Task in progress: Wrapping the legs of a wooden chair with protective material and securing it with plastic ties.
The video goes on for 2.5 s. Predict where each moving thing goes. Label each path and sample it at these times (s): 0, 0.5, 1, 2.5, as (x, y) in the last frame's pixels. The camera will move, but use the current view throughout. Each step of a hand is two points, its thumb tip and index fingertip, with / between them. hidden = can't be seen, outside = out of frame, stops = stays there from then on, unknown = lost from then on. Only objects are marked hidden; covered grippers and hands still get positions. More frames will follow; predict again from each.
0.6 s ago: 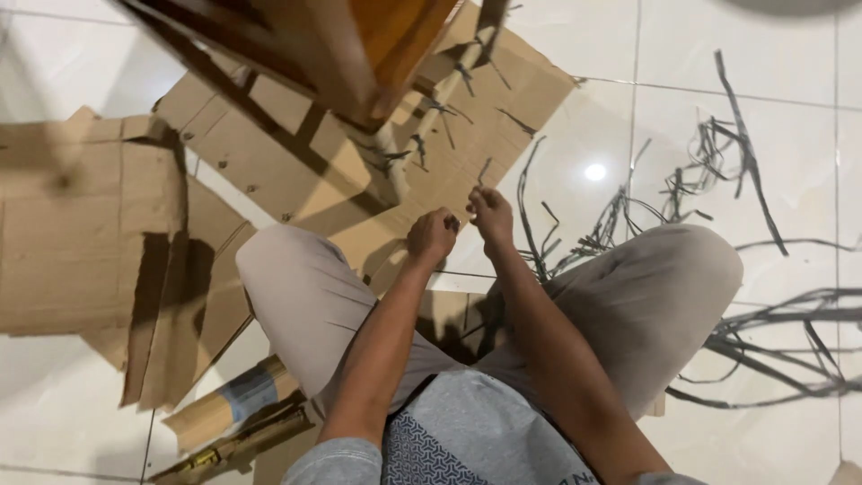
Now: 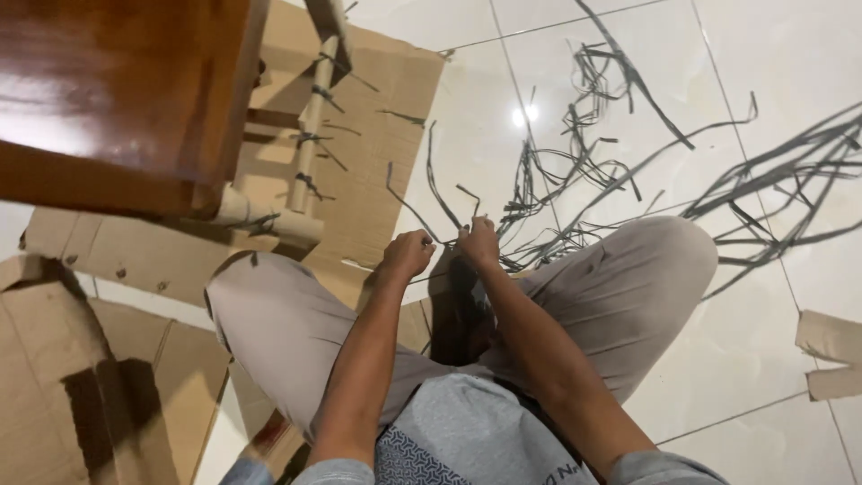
short black plastic tie: (415, 216) (417, 208) (416, 208) (406, 193)
long black plastic tie: hidden (527, 186) (532, 189) (445, 180)
left hand: (430, 248)/(429, 243) (444, 247)/(445, 243) (441, 248)/(441, 244) (439, 205)/(435, 195)
right hand: (462, 229)/(472, 219) (495, 220)/(502, 211) (529, 213)/(536, 208) (435, 258)/(434, 254)

